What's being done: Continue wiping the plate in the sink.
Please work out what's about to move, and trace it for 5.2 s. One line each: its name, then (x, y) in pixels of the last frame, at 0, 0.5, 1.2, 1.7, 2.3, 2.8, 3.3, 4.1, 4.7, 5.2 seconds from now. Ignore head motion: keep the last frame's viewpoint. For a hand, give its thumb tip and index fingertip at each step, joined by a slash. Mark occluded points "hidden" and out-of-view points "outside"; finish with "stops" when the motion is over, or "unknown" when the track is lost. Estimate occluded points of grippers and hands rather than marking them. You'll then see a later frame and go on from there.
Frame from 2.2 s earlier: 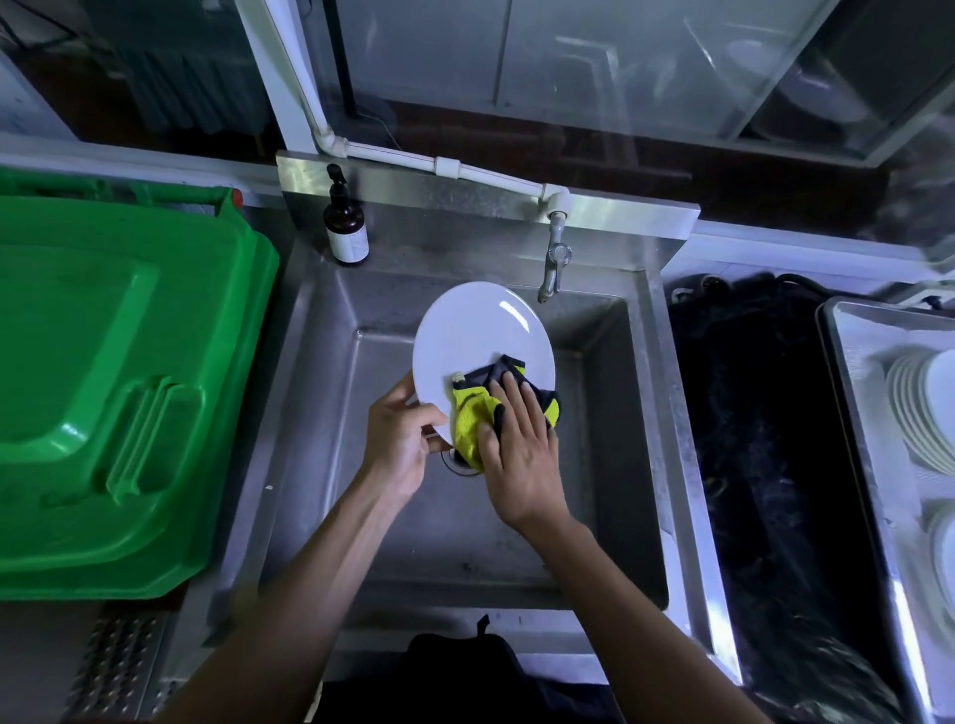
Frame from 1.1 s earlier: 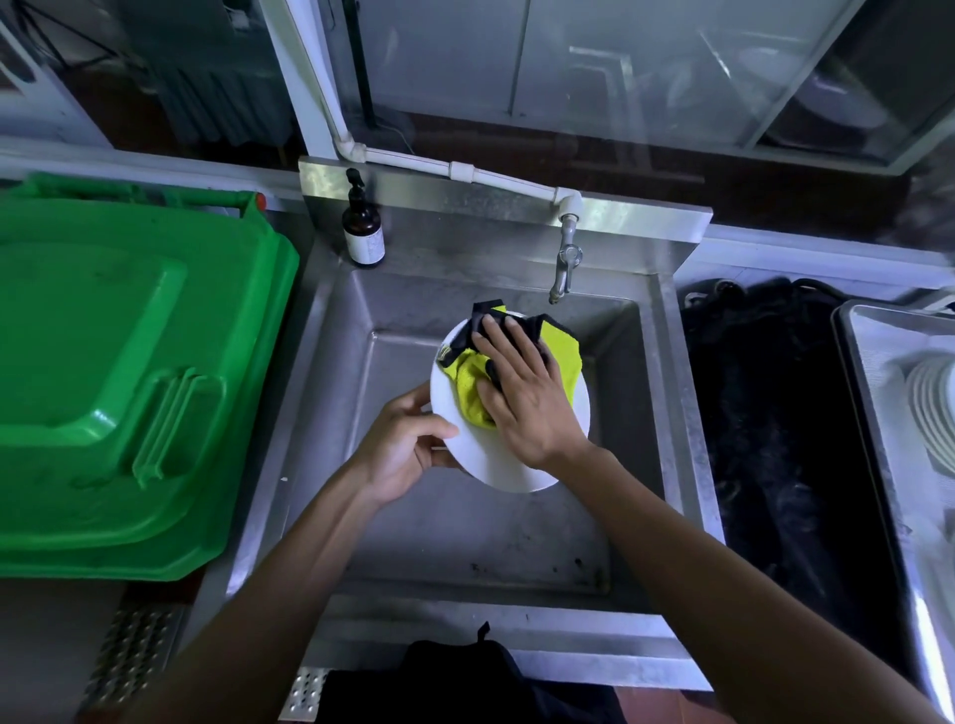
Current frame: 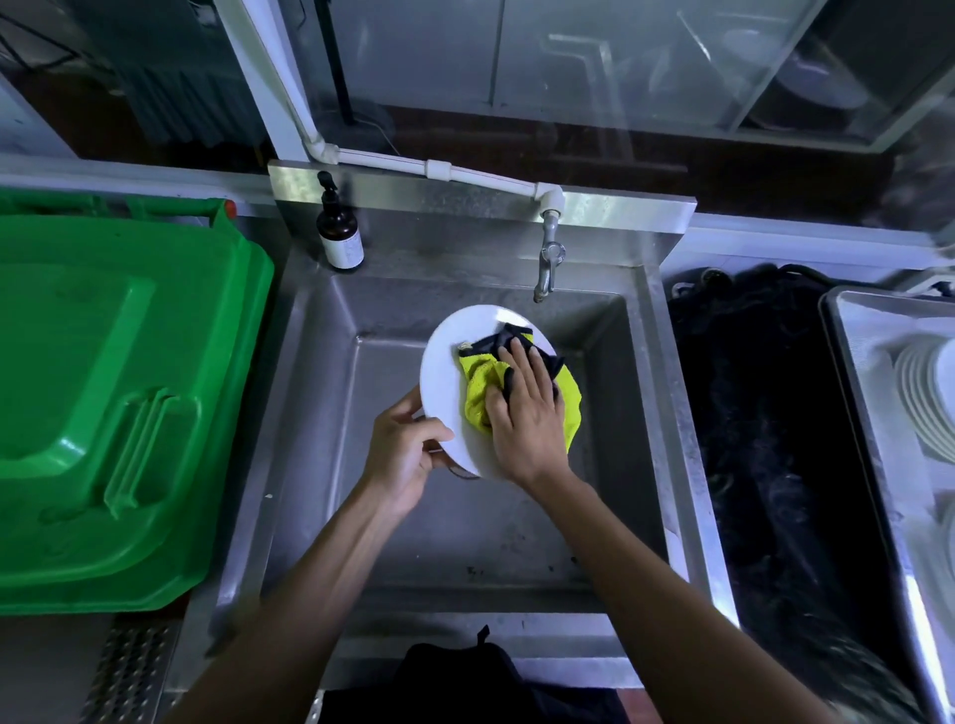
white plate: (475, 388) (473, 368) (457, 378) (452, 394) (468, 391) (464, 390) (453, 380) (448, 376) (451, 371) (465, 393)
yellow and black cloth: (510, 384) (496, 400) (519, 384) (517, 379) (527, 368) (524, 385) (526, 424) (485, 395) (497, 390) (512, 358)
left hand: (452, 439)/(463, 391) (438, 436)/(445, 387) (404, 425)/(420, 393) (391, 413)/(419, 386) (418, 398)/(452, 368) (411, 368)/(450, 398) (422, 386)/(424, 375) (435, 398)/(441, 384) (430, 400)/(437, 381) (429, 418)/(441, 403)
right hand: (497, 385)/(504, 346) (487, 410)/(512, 371) (517, 366)/(523, 341) (512, 366)/(517, 340) (525, 374)/(530, 342) (546, 403)/(534, 365) (554, 446)/(525, 391) (466, 403)/(479, 368) (497, 396)/(513, 362) (521, 351)/(525, 321)

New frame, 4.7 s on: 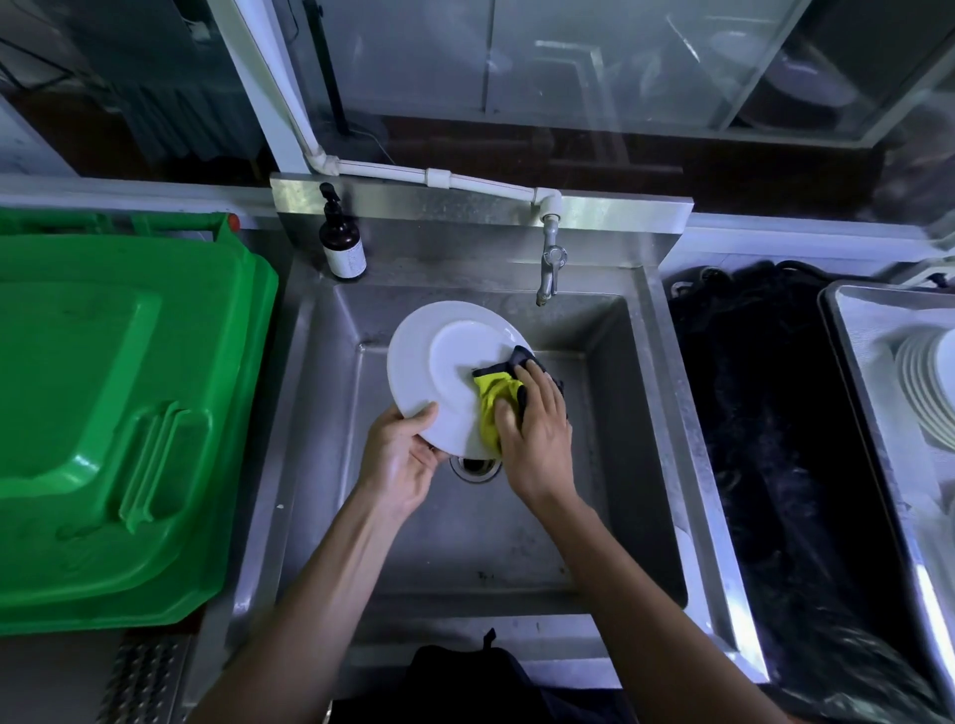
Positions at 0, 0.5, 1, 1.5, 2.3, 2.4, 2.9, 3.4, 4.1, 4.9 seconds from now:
white plate: (460, 376) (472, 396) (479, 417) (483, 421) (474, 384) (473, 382) (448, 351) (445, 365) (476, 427) (507, 382)
yellow and black cloth: (506, 394) (519, 361) (479, 357) (474, 350) (508, 371) (506, 375) (472, 394) (502, 373) (493, 358) (546, 396)
left hand: (440, 406)/(446, 387) (440, 423)/(451, 408) (455, 427)/(466, 410) (457, 425)/(468, 408) (464, 416)/(469, 396) (463, 413)/(467, 392) (433, 385)/(439, 366) (414, 398)/(427, 373) (435, 426)/(451, 416) (493, 392)/(498, 391)
right hand: (506, 400)/(520, 366) (528, 355)/(530, 325) (455, 368)/(454, 332) (455, 357)/(450, 328) (515, 366)/(528, 336) (507, 374)/(521, 343) (467, 401)/(488, 363) (505, 370)/(528, 336) (495, 347)/(489, 318) (560, 406)/(551, 367)

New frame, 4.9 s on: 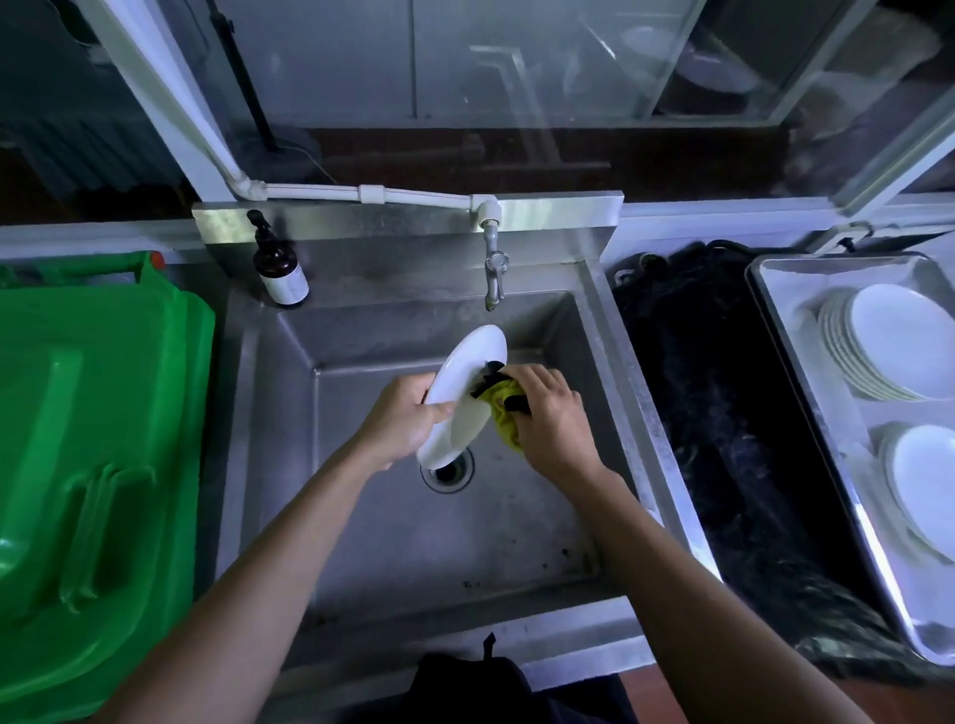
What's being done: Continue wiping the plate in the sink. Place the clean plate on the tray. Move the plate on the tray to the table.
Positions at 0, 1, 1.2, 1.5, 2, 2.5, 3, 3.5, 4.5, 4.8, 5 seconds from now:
white plate: (463, 396) (844, 402) (939, 445) outside outside outside stops
yellow and black cloth: (504, 402) (916, 497) outside outside outside outside outside outside (658, 540) (665, 542) (708, 544)
left hand: (452, 405)/(457, 403) (786, 422)/(849, 424) (881, 457)/(944, 462) (951, 503)/outside (941, 532)/outside (902, 542)/outside (933, 551)/outside (908, 532)/(894, 511) (643, 521)/(637, 493) (659, 518)/(654, 492) (694, 503)/(688, 482)
right hand: (518, 410)/(505, 373) outside outside outside outside outside outside outside (666, 553)/(656, 516) (677, 558)/(669, 515) (732, 531)/(734, 491)

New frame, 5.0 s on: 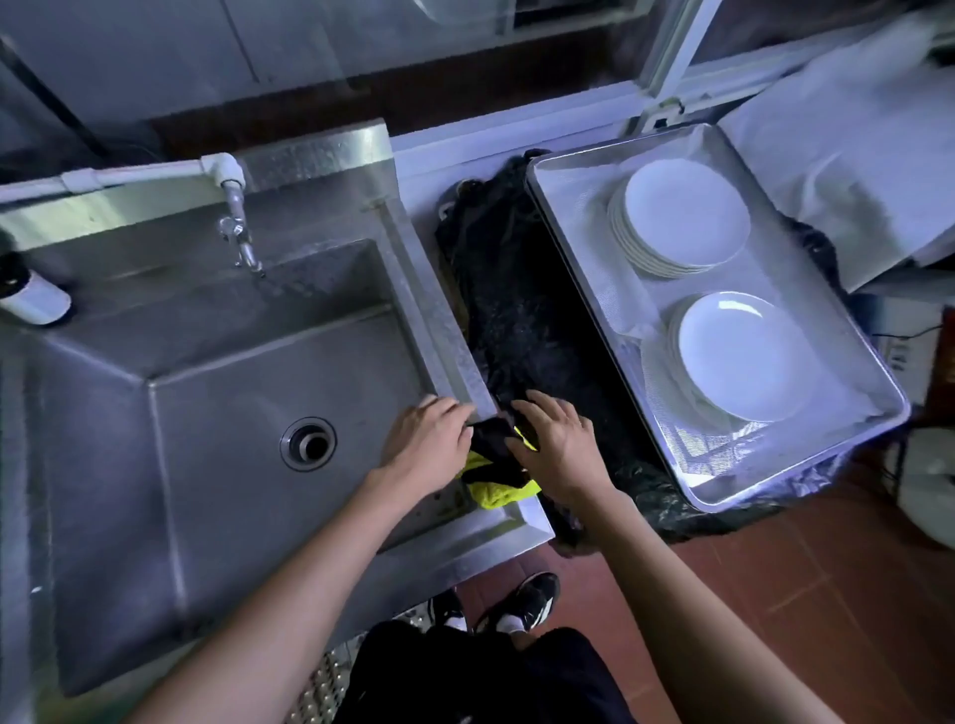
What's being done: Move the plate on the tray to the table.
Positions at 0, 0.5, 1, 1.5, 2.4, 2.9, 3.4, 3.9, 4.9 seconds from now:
white plate: (745, 355) (745, 355) (743, 356) (734, 359) (799, 373) (939, 519) outside outside hidden
short stack of white plates: (733, 366) (733, 366) (735, 364) (728, 366) (792, 380) (925, 523) outside outside hidden
left hand: (469, 424)/(471, 404) (639, 365)/(644, 342) (697, 336)/(704, 312) (693, 339)/(689, 307) (755, 342)/(749, 292) (908, 454)/(934, 406) outside outside unknown
right hand: (510, 440)/(515, 401) (712, 396)/(727, 368) (797, 377)/(809, 353) (779, 362)/(803, 345) (885, 385)/(900, 360) outside outside unknown

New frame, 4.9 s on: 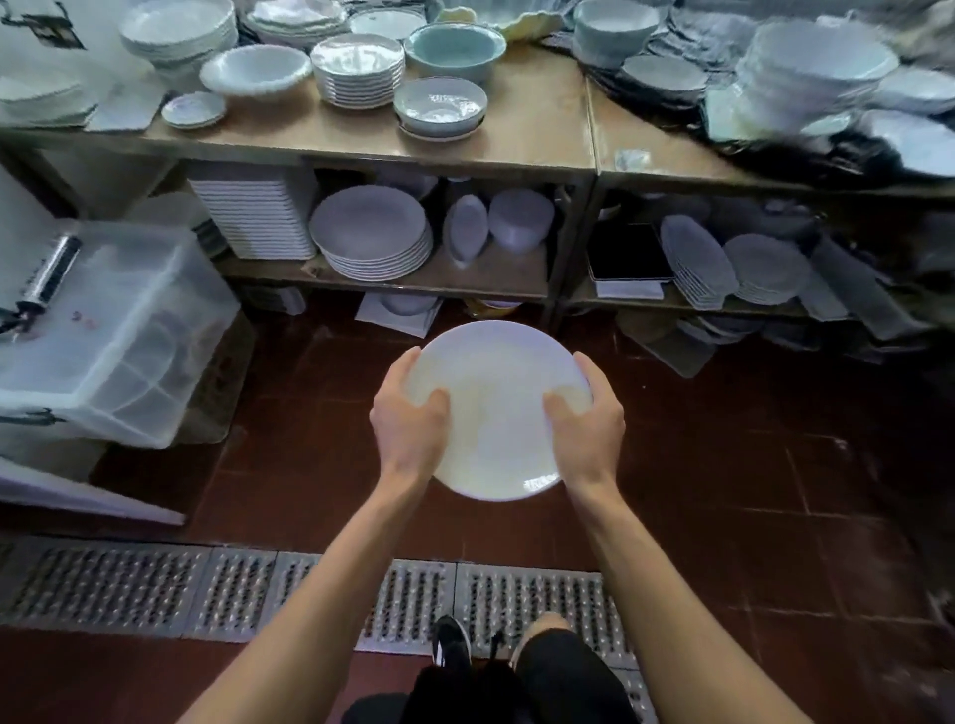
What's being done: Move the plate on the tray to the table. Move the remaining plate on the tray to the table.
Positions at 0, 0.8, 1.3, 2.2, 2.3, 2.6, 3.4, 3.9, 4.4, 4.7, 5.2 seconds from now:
white plate: (497, 409) (591, 172) (574, 110) (566, 79) (563, 85) (556, 94) (555, 96) (559, 86) (559, 86) (559, 86) hidden
short stack of white plates: (497, 417) (592, 175) (574, 111) (566, 80) (563, 86) (557, 95) (555, 97) (558, 87) (558, 87) (558, 87) hidden
left hand: (439, 395)/(421, 351) (544, 179)/(528, 152) (542, 120)/(531, 106) (538, 91)/(527, 79) (536, 97)/(525, 86) (531, 105)/(522, 93) (531, 104)/(521, 96) (555, 80)/(555, 80) (625, 81)/(635, 85) (688, 118)/(699, 123) (779, 246)/(792, 257)
right hand: (552, 394)/(578, 351) (623, 183)/(642, 162) (603, 124)/(618, 109) (587, 92)/(596, 81) (583, 97)/(592, 87) (577, 107)/(587, 98) (575, 109)/(585, 102) (589, 94)/(588, 98) (654, 110)/(659, 109) (705, 155)/(713, 157) (775, 307)/(796, 312)

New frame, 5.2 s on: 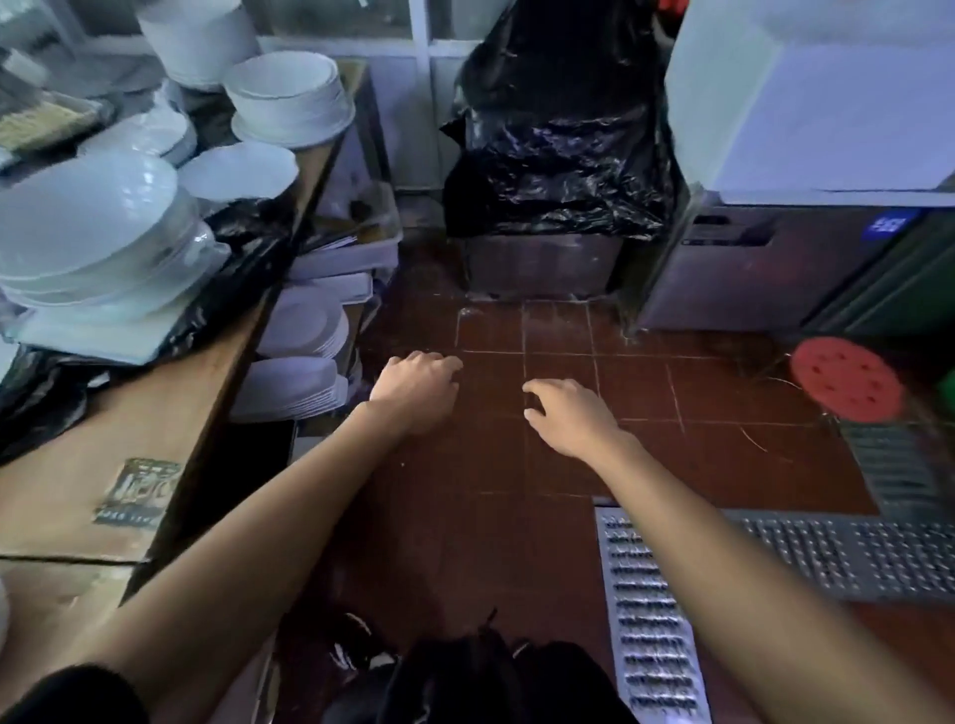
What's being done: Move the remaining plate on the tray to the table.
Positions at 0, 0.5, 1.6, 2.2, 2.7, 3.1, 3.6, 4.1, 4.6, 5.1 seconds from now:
left hand: (453, 382)/(457, 367) (750, 412)/(755, 396) outside outside outside outside outside outside outside outside
right hand: (529, 407)/(525, 384) (803, 471)/(803, 447) outside outside outside outside unknown

